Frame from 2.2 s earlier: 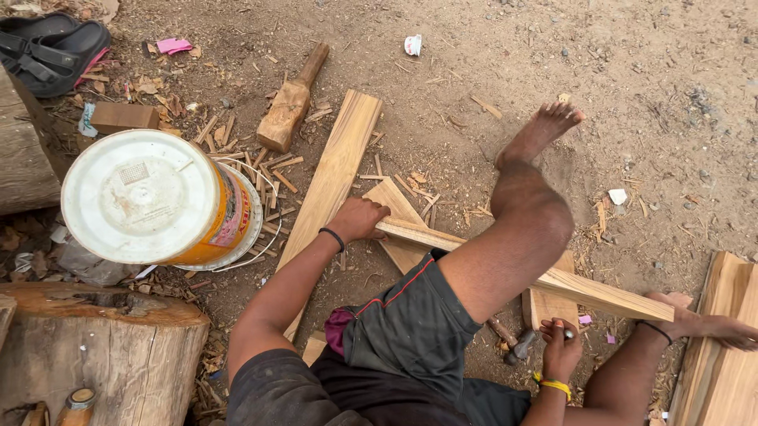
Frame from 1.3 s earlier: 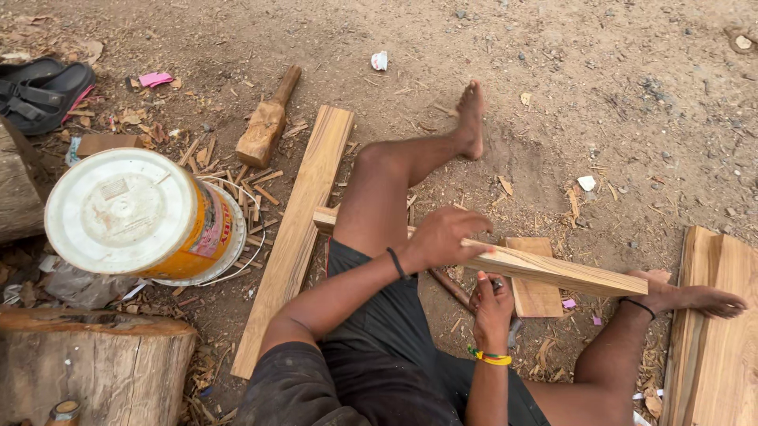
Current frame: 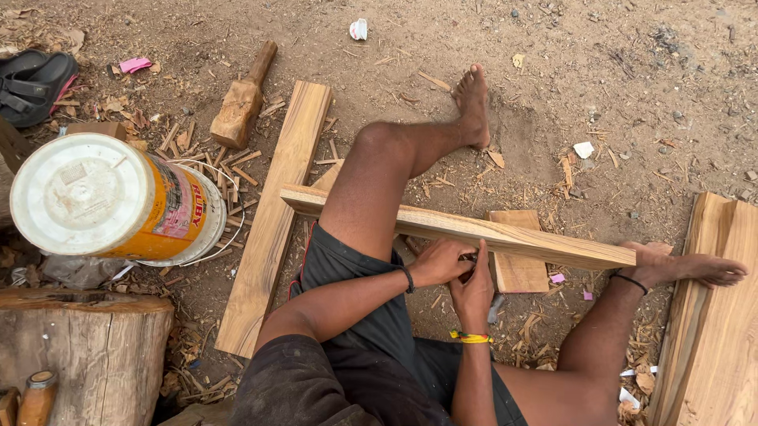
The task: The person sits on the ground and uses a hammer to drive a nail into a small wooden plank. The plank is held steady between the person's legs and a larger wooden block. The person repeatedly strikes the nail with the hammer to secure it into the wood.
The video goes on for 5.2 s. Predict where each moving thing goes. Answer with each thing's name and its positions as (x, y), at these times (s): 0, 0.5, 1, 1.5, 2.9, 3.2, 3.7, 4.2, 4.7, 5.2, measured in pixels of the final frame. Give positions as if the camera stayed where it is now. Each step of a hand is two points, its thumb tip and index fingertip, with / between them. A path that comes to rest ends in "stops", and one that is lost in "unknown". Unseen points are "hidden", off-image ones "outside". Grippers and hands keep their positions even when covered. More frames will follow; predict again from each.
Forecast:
long narrow wooden plank: (456, 227) (456, 227) (477, 258) (503, 255) (469, 228) (466, 222) (472, 244) (471, 236) (480, 245) (497, 250)
wood-handled metal hammer: (417, 250) (417, 250) (449, 332) (450, 333) (412, 281) (414, 284) (404, 301) (486, 306) (492, 306) (511, 311)
small metal chisel: (467, 258) (460, 194) (340, 193) (398, 206) (352, 174) (347, 168) (355, 188) (336, 195) (337, 205) hidden
left hand: (470, 266)/(477, 254) (469, 201)/(474, 193) (351, 192)/(356, 191) (404, 208)/(407, 205) (355, 178)/(346, 178) (349, 174)/(342, 175) (355, 192)/(348, 192) (340, 198)/(333, 200) (340, 208)/(331, 211) (345, 219)/(339, 217)
right hand: (659, 222)/(747, 277) (659, 231)/(742, 280) (648, 243)/(721, 288) (648, 247)/(710, 283) (641, 241)/(673, 259) (637, 245)/(662, 259) (640, 251)/(655, 262) (514, 291)/(524, 297) (506, 287)/(517, 290) (534, 299)/(519, 295)

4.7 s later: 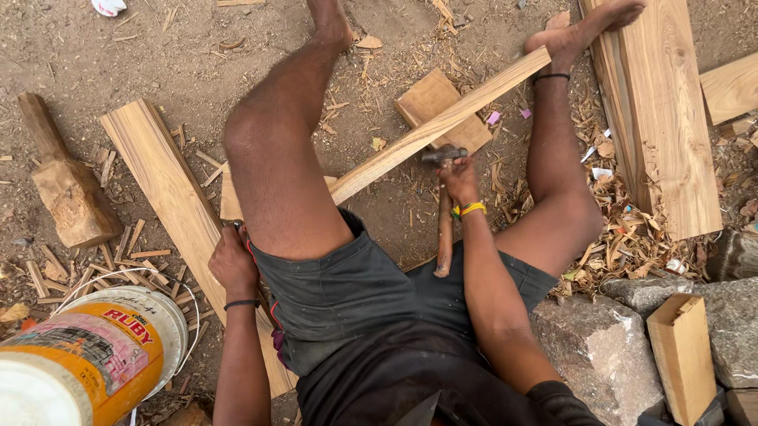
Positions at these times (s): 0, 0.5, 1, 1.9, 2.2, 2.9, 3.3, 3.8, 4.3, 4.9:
long narrow wooden plank: (397, 153) (414, 144) (409, 146) (404, 149) (393, 155) (389, 163) (432, 128) (385, 180) (356, 204) (363, 208)
wood-handled metal hammer: (447, 207) (458, 199) (483, 170) (470, 173) (468, 176) (467, 183) (471, 182) (467, 196) (465, 193) (519, 186)
small metal chisel: (237, 227) hidden hidden hidden (253, 219) (235, 214) (439, 164) (420, 126) (433, 136) (434, 130)
left hand: (243, 229)/(237, 238) (258, 235)/(250, 236) (258, 248)/(243, 245) (266, 232)/(251, 222) (253, 227)/(250, 226) (249, 209)/(245, 204) (435, 170)/(438, 158) (422, 133)/(423, 125) (435, 142)/(437, 136) (435, 137)/(435, 130)
right hand: (443, 168)/(453, 163) (474, 166)/(459, 170) (503, 144)/(498, 147) (472, 147)/(466, 154) (472, 158)/(464, 167) (457, 170)/(458, 177) (460, 175)/(459, 183) (452, 189)/(454, 197) (450, 197)/(456, 196) (492, 202)/(505, 201)

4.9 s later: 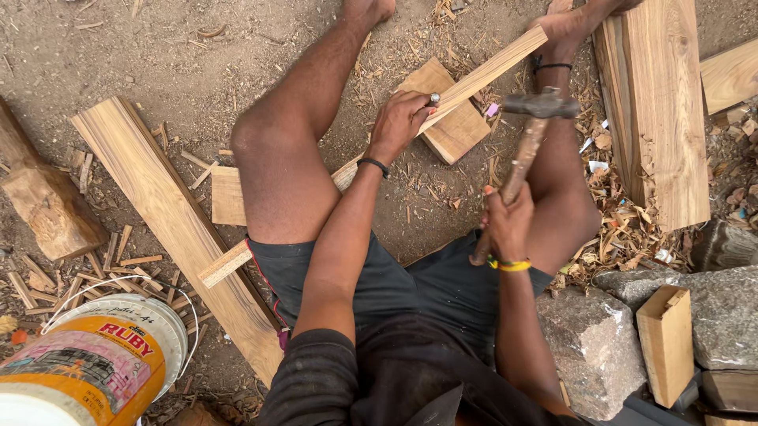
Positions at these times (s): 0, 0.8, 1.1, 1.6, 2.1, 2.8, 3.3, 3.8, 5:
wood-handled metal hammer: (519, 172) (556, 145) (496, 154) (647, 168) (663, 209) (501, 154) (678, 227) (511, 153) (539, 152)
small metal chisel: (432, 101) (434, 106) (437, 109) (430, 97) (435, 104) (439, 109) (444, 112) (442, 108) (444, 99)
left hand: (433, 109)/(434, 101) (432, 113)/(435, 104) (434, 117)/(436, 107) (435, 111)/(432, 97) (435, 112)/(438, 103) (436, 117)/(440, 108) (440, 121)/(442, 116) (439, 117)/(444, 110) (443, 110)/(447, 103)
right hand: (488, 187)/(501, 187) (508, 171)/(541, 163) (488, 190)/(504, 183) (568, 185)/(584, 187) (595, 193)/(621, 199) (495, 186)/(511, 180) (636, 200)/(654, 198) (497, 189)/(510, 187) (511, 188)/(528, 181)

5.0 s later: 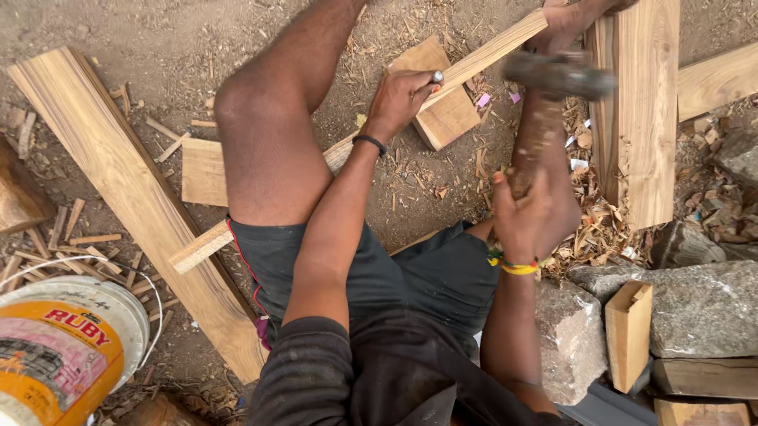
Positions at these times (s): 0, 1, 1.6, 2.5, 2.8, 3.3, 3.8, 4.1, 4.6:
wood-handled metal hammer: (535, 142) (529, 141) (642, 164) (705, 208) (500, 128) (688, 185) (491, 122) (552, 139) (669, 171)
small metal chisel: (436, 78) (439, 82) (441, 79) (441, 59) (449, 71) (442, 67) (440, 75) (443, 79) (447, 82)
left hand: (434, 90)/(439, 83) (437, 92)/(440, 82) (436, 90)/(437, 86) (440, 69)/(442, 64) (444, 84)/(452, 73) (442, 79)/(446, 68) (441, 82)/(446, 73) (440, 87)/(445, 78) (444, 90)/(448, 82)
right hand: (504, 177)/(522, 171) (499, 172)/(512, 173) (564, 172)/(585, 168) (656, 176)/(679, 173) (497, 164)/(513, 160) (596, 184)/(613, 186) (493, 160)/(512, 157) (514, 173)/(532, 167) (580, 163)/(598, 162)

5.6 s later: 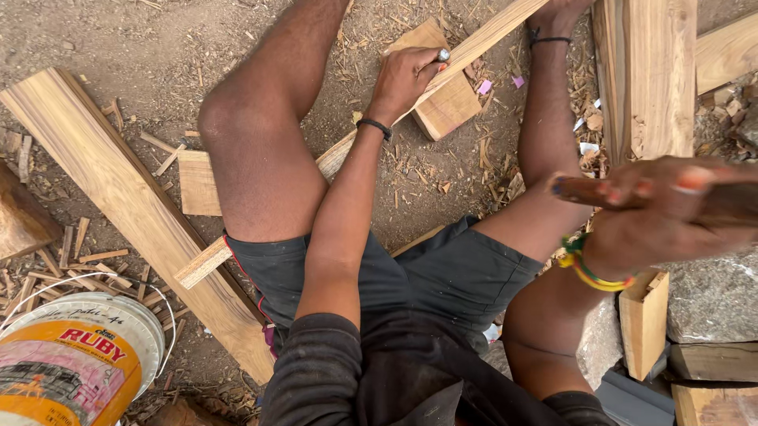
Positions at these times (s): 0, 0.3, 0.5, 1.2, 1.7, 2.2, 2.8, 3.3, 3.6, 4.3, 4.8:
wood-handled metal hammer: (717, 202) (502, 127) (554, 134) (541, 109) (656, 157) (554, 112) (686, 158) (530, 109) (526, 128) (536, 105) (623, 133)
small metal chisel: (442, 57) (442, 72) (440, 67) (447, 68) (442, 70) (454, 65) (438, 58) (448, 60) (443, 56) (448, 64) (441, 63)
right hand: (677, 184)/(690, 174) (491, 154)/(507, 153) (518, 174)/(530, 172) (522, 153)/(548, 144) (572, 172)/(580, 169) (525, 155)/(548, 148) (599, 163)/(604, 168) (518, 145)/(529, 139) (503, 164)/(520, 160) (510, 150)/(533, 146) (548, 158)/(564, 160)

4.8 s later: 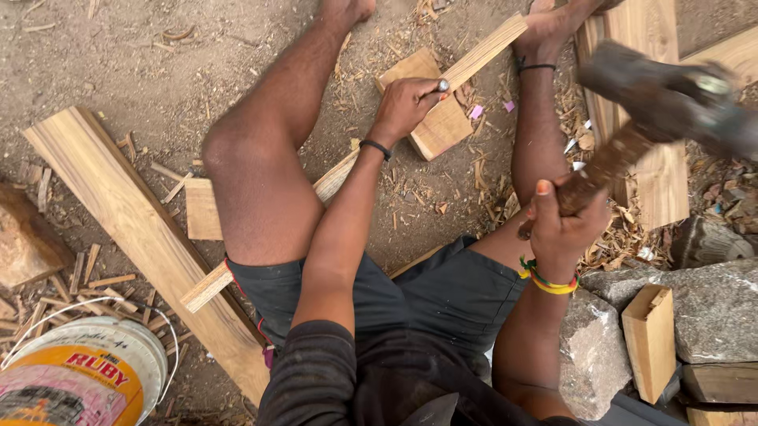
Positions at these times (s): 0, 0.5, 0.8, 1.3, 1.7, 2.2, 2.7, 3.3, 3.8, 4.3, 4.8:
long narrow wooden plank: (335, 178) (335, 178) (383, 142) (387, 140) (401, 122) (317, 197) (317, 194) (328, 191) (325, 190) (324, 192) (335, 192)
wood-handled metal hammer: (616, 154) (492, 152) (481, 183) (464, 179) (466, 180) (463, 175) (464, 172) (467, 177) (468, 181) (472, 179) (604, 206)
small metal chisel: (442, 86) (441, 91) (407, 69) (413, 67) (415, 87) (404, 106) (411, 86) (420, 108) (419, 107) (411, 93) (426, 108)
left hand: (442, 97)/(445, 93) (443, 101)/(446, 94) (413, 76)/(418, 71) (428, 99)/(412, 65) (421, 107)/(412, 87) (414, 113)/(400, 110) (415, 95)/(417, 83) (429, 112)/(435, 101) (426, 119)/(423, 106) (420, 105)/(421, 97) (428, 116)/(427, 109)
right hand: (545, 177)/(561, 179) (485, 181)/(503, 177) (473, 208)/(474, 208) (458, 196)/(459, 200) (462, 190)/(462, 196) (457, 187)/(457, 189) (459, 183)/(462, 190) (458, 184)/(462, 192) (460, 187)/(464, 196) (467, 194)/(470, 197) (532, 217)/(544, 220)

